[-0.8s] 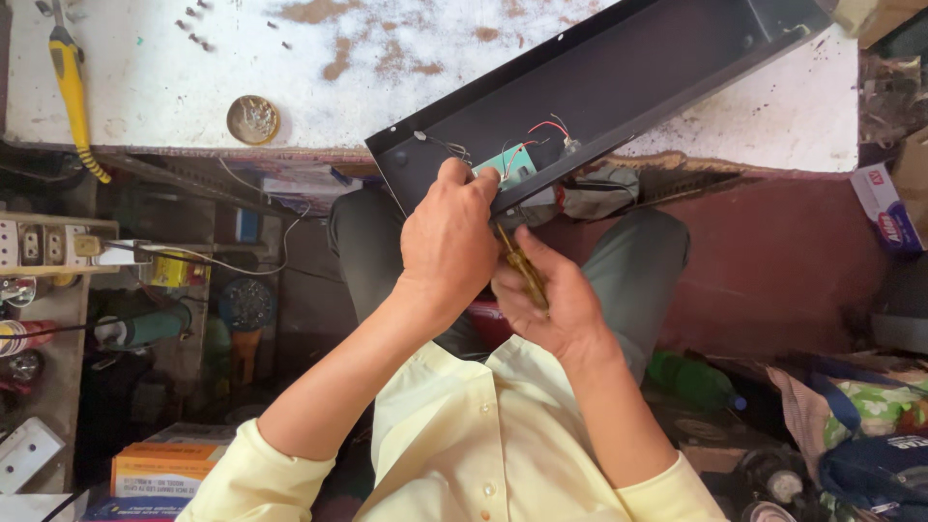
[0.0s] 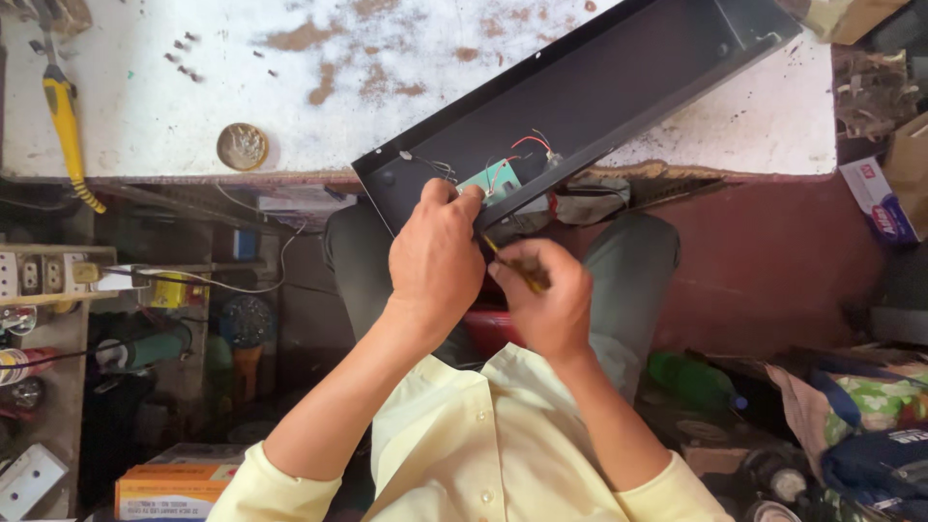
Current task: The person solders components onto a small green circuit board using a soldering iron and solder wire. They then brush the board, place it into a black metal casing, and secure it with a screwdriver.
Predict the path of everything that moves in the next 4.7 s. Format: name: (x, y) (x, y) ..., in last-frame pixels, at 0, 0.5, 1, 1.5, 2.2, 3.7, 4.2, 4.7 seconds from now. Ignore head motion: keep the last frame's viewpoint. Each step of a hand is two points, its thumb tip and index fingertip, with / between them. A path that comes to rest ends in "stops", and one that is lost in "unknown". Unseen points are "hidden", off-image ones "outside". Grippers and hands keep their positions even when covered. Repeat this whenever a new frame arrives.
black metal casing: (580, 109) (583, 109) (576, 113) (578, 107) (582, 88) (570, 69) (528, 82) (509, 36)
yellow-handled screwdriver: (519, 270) (518, 281) (500, 257) (505, 266) (502, 240) (502, 238) (491, 257) (482, 223)
small green circuit board: (492, 181) (496, 179) (494, 182) (496, 181) (494, 173) (486, 165) (467, 170) (463, 135)
left hand: (464, 239)/(477, 206) (470, 242)/(479, 209) (470, 243)/(477, 211) (472, 250)/(476, 210) (481, 238)/(478, 200) (458, 224)/(473, 180) (445, 231)/(451, 189) (439, 197)/(441, 162)
right hand: (499, 266)/(503, 256) (496, 262)/(487, 255) (500, 267)/(488, 262) (494, 262)/(494, 245) (503, 253)/(502, 243) (500, 246)/(498, 227) (481, 248)/(477, 232) (483, 222)/(469, 196)

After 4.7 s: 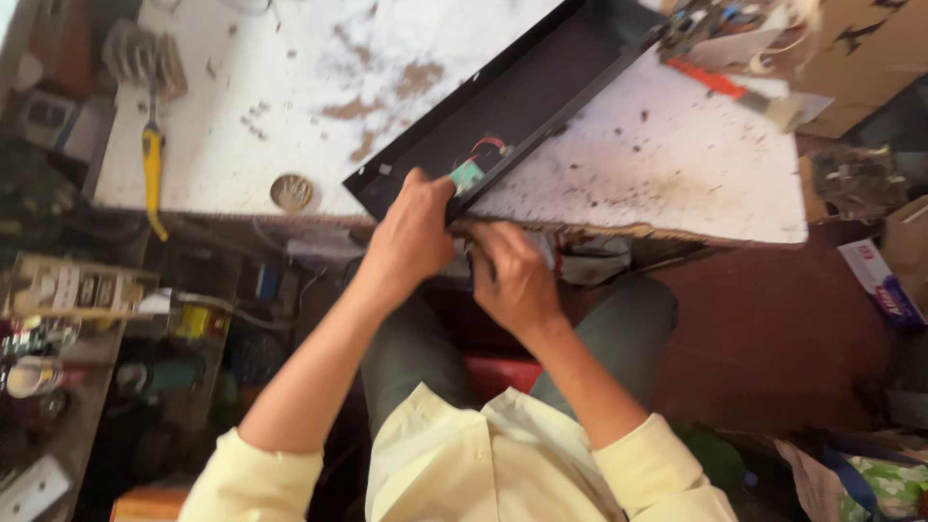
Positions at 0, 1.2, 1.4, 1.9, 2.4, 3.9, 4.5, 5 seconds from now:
black metal casing: (508, 101) (497, 110) (491, 113) (486, 112) (487, 116) (510, 106) (501, 114) (501, 123)
yellow-handled screwdriver: (476, 249) (485, 272) (474, 257) (469, 242) (474, 240) (483, 257) (484, 272) (495, 283)
small green circuit board: (465, 177) (455, 183) (460, 182) (456, 179) (458, 180) (460, 181) (451, 200) (445, 197)
left hand: (441, 228)/(446, 199) (466, 214)/(440, 191) (460, 184)/(440, 198) (451, 188)/(442, 195) (430, 198)/(444, 190) (440, 216)/(456, 202) (438, 231)/(449, 216) (433, 228)/(448, 214)
right hand: (477, 248)/(466, 226) (465, 247)/(458, 248) (466, 247)/(466, 241) (474, 241)/(466, 244) (467, 246)/(471, 228) (485, 252)/(482, 251) (473, 263)/(474, 252) (476, 259)/(471, 254)

